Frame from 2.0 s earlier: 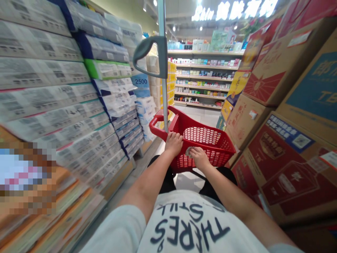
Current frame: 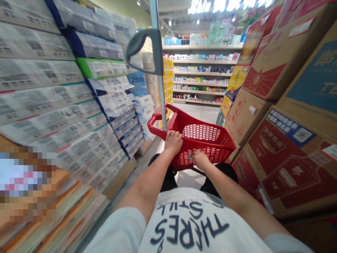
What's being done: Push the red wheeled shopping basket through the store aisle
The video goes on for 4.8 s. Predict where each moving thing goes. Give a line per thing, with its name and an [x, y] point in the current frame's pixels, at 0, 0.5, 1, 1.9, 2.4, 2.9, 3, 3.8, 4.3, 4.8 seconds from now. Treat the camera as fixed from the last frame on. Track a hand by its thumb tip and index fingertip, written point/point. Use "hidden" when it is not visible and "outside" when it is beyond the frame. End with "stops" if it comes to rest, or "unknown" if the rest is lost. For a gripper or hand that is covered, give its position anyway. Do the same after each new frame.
small crumpled wiping cloth: [191, 157] [192, 153] [189, 155] [188, 155] [190, 151] [191, 151] [191, 149] [190, 139] [187, 138] [194, 139]
right hand: [193, 157]/[190, 157] [196, 156]/[192, 155] [191, 155]/[188, 155] [191, 156]/[187, 154] [193, 152]/[189, 150] [197, 151]/[190, 150] [197, 151]/[191, 148] [197, 145]/[189, 138] [194, 146]/[185, 137] [202, 147]/[194, 138]

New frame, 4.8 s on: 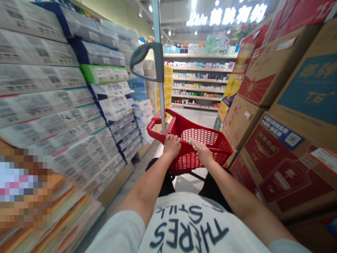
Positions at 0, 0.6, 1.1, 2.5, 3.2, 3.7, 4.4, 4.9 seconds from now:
small crumpled wiping cloth: [192, 143] [193, 143] [193, 145] [184, 147] [183, 152] [183, 150] [187, 151] [185, 148]
right hand: [201, 151]/[192, 143] [199, 151]/[192, 143] [197, 150]/[191, 143] [189, 154]/[182, 152] [188, 158]/[182, 157] [186, 155]/[181, 153] [191, 155]/[187, 155] [190, 147]/[183, 146]

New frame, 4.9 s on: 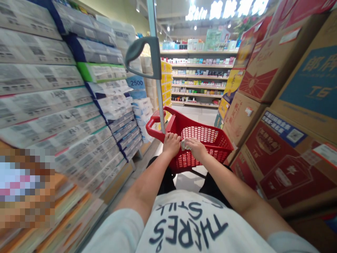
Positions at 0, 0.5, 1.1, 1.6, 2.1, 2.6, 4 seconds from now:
right hand: [189, 145]/[183, 143] [190, 147]/[184, 145] [190, 151]/[183, 150] [188, 150]/[182, 149] [187, 147]/[183, 146] [187, 146]/[183, 146] [190, 144]/[184, 142]

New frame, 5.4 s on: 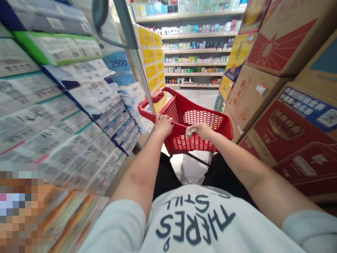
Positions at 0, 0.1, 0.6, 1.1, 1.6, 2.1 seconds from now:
red wheeled shopping basket: [189, 124] [188, 123] [185, 123] [185, 125] [185, 129] [183, 129]
small crumpled wiping cloth: [190, 131] [190, 131] [191, 132] [185, 134] [170, 137] [170, 138]
left hand: [174, 124]/[172, 122] [174, 124]/[172, 122] [173, 125]/[173, 122] [169, 127]/[168, 125] [163, 130]/[162, 128] [167, 129]/[166, 130]
right hand: [196, 132]/[189, 131] [196, 131]/[189, 131] [194, 131]/[189, 131] [189, 136]/[183, 136] [176, 140]/[168, 137] [174, 141]/[167, 138]

